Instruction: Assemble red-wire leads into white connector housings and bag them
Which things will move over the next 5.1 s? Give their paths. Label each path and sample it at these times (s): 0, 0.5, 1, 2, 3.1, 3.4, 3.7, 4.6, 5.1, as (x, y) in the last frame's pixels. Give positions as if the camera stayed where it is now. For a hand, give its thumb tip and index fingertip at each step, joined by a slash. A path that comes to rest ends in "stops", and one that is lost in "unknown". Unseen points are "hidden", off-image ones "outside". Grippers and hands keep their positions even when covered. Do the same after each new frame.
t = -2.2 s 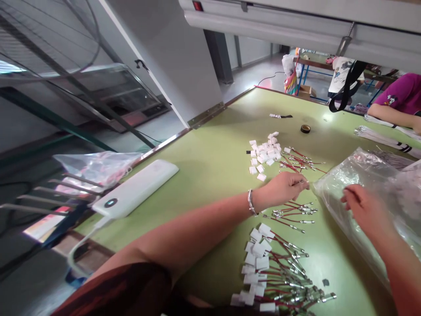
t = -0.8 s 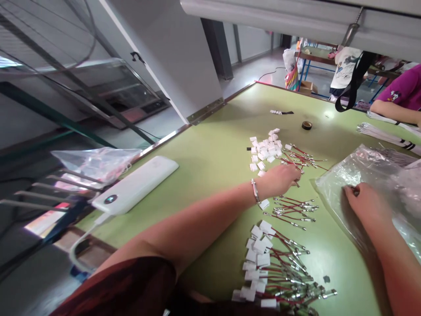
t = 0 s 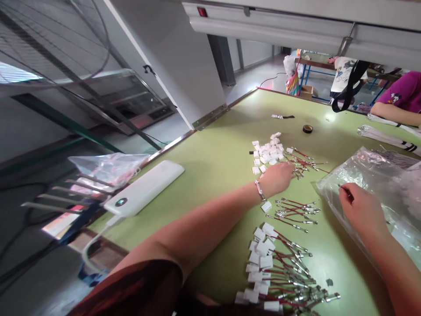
red wire lead with metal terminals: (294, 170) (303, 172) (311, 184) (317, 191) hidden hidden hidden hidden hidden
red wire lead with metal terminals: hidden hidden hidden hidden (298, 166) (303, 175) (307, 186) (314, 201) hidden
left hand: (295, 175)/(291, 177) (302, 174)/(303, 181) (309, 185)/(309, 184) (314, 191)/(308, 198) (302, 166)/(294, 180) (309, 179)/(305, 186) (314, 190)/(307, 198) (303, 200)/(306, 208) (302, 168)/(299, 171)
right hand: (343, 192)/(341, 193) (331, 194)/(329, 197) (316, 200)/(314, 203) (323, 199)/(318, 196) (320, 202)/(317, 203) (355, 191)/(353, 195) (334, 193)/(332, 193) (319, 203)/(316, 209) (329, 200)/(327, 204)

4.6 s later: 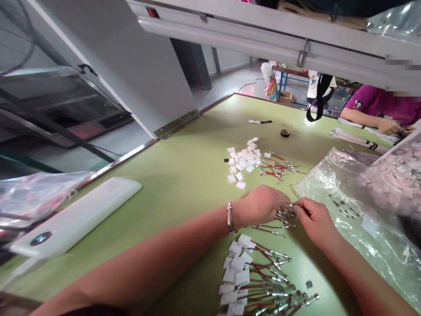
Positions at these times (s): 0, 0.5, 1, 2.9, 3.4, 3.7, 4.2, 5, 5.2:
white connector housing: (243, 218) (243, 218) (243, 218) (243, 218) (243, 218) (243, 218) (243, 218) (241, 180) (247, 178)
red wire lead with metal terminals: hidden (275, 170) (282, 190) (292, 198) (294, 203) (292, 209) (280, 201) hidden hidden
left hand: (281, 205)/(284, 213) (277, 173)/(275, 177) (285, 192)/(285, 203) (291, 201)/(291, 209) (291, 204)/(287, 213) (283, 212)/(281, 217) (248, 212)/(237, 203) (241, 181)/(241, 182) (245, 180)/(245, 179)
right hand: (296, 207)/(294, 213) (306, 202)/(305, 206) (320, 195)/(319, 198) (302, 201)/(298, 201) (298, 205)/(296, 210) (296, 211)/(295, 220) (296, 208)/(293, 207) (291, 207)/(289, 209) (293, 207)/(292, 205)

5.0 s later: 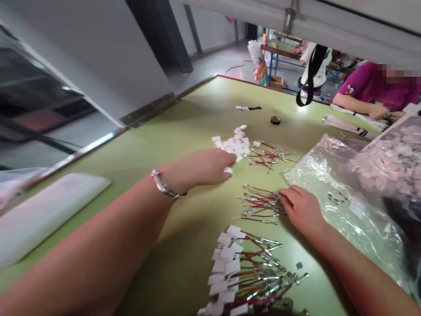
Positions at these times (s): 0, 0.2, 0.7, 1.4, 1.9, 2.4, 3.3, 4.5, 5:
white connector housing: hidden hidden hidden (234, 186) (239, 194) (247, 205) (234, 225) stops
white connector housing: hidden hidden hidden hidden hidden hidden (232, 172) (242, 188) (246, 199)
red wire lead with metal terminals: hidden hidden hidden (254, 197) (255, 201) (257, 206) hidden hidden hidden
red wire lead with metal terminals: hidden hidden hidden hidden hidden hidden hidden (256, 195) (253, 203)
left hand: (228, 172)/(229, 172) (233, 171)/(233, 169) (239, 167)/(241, 168) (238, 184)/(241, 182) (242, 195)/(244, 191) (251, 208)/(251, 203) (231, 173)/(236, 171) (241, 187)/(246, 185) (246, 201)/(246, 197)
right hand: (283, 196)/(280, 198) (285, 196)/(283, 194) (258, 219)/(259, 222) (256, 203)/(254, 199) (256, 208)/(252, 211) (253, 212)/(256, 220) (267, 190)/(269, 195) (260, 198)/(259, 198) (255, 203)/(258, 207)

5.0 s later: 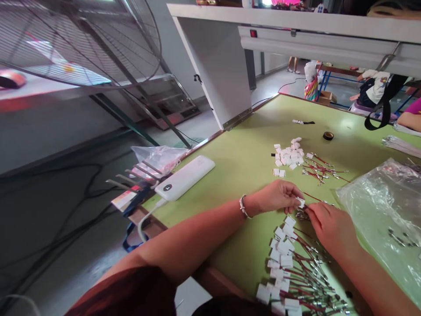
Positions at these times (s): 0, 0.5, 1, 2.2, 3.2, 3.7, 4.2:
white connector housing: (301, 203) (295, 217) (292, 223) (292, 223) hidden hidden hidden
white connector housing: (282, 173) (286, 176) (290, 179) (301, 205) (291, 221) stops
white connector housing: (276, 172) (276, 172) (276, 172) (276, 172) (277, 172) (297, 191) (298, 195)
red wire lead with metal terminals: (307, 208) (302, 222) hidden hidden hidden hidden hidden
red wire lead with metal terminals: hidden hidden hidden (310, 210) (306, 234) hidden hidden
red wire lead with metal terminals: hidden hidden hidden hidden (305, 206) (311, 199) (309, 202)
left hand: (303, 204)/(301, 201) (297, 189)/(294, 180) (291, 183)/(295, 178) (300, 208)/(305, 206) (278, 176)/(280, 170) (298, 192)/(299, 189) (300, 196)/(301, 192)
right hand: (311, 208)/(311, 213) (302, 225)/(304, 231) (319, 199)/(319, 202) (312, 213)/(320, 227) (310, 207)/(310, 211) (317, 205)/(316, 207) (310, 209)/(311, 220)

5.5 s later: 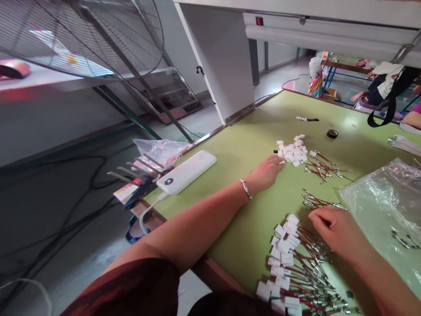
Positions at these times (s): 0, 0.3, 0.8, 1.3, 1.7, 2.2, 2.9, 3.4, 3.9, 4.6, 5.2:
white connector housing: (282, 162) (277, 164) (291, 176) (300, 192) (300, 197) (299, 203) (302, 214) (304, 210) (295, 214) stops
white connector housing: hidden hidden hidden hidden hidden hidden hidden hidden hidden (292, 183) (298, 193)
red wire lead with metal terminals: hidden hidden (317, 200) (315, 202) (314, 202) (312, 207) (309, 218) (312, 215) (312, 231) (312, 231) hidden
left hand: (280, 168)/(288, 167) (276, 166)/(284, 165) (293, 179)/(294, 174) (302, 200)/(305, 191) (304, 205)/(306, 198) (302, 210)/(304, 204) (306, 227)/(306, 217) (307, 221)/(310, 214) (296, 179)/(299, 171) (294, 185)/(298, 183) (303, 188)/(301, 190)
right hand: (315, 216)/(313, 227) (323, 207)/(321, 210) (321, 207)/(320, 208) (318, 208)/(315, 210) (323, 207)/(319, 209) (317, 211)/(315, 215) (314, 219)/(313, 226) (315, 217)/(314, 222) (316, 205)/(315, 208) (320, 203)/(320, 206) (312, 209)/(313, 217)

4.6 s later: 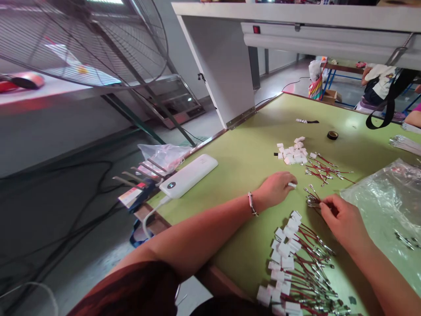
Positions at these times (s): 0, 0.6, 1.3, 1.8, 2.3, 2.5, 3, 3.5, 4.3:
white connector housing: (292, 185) (298, 195) (305, 209) (305, 209) (300, 220) (299, 214) stops
white connector housing: hidden hidden hidden hidden hidden hidden (290, 160) (285, 172) (308, 199)
red wire lead with metal terminals: (317, 202) (312, 206) (312, 213) (312, 213) (315, 236) (314, 231) hidden hidden hidden
left hand: (294, 187)/(299, 185) (303, 190)/(302, 192) (311, 210)/(306, 208) (308, 212)/(308, 211) (302, 227)/(303, 223) (299, 203)/(294, 208) (291, 165)/(290, 158) (285, 174)/(287, 172) (311, 197)/(308, 197)
right hand: (321, 205)/(321, 208) (313, 212)/(313, 219) (314, 216)/(313, 224) (313, 216)/(313, 226) (321, 209)/(321, 215) (320, 208)/(321, 211) (316, 212)/(317, 217) (321, 208)/(317, 205) (323, 209)/(321, 210)

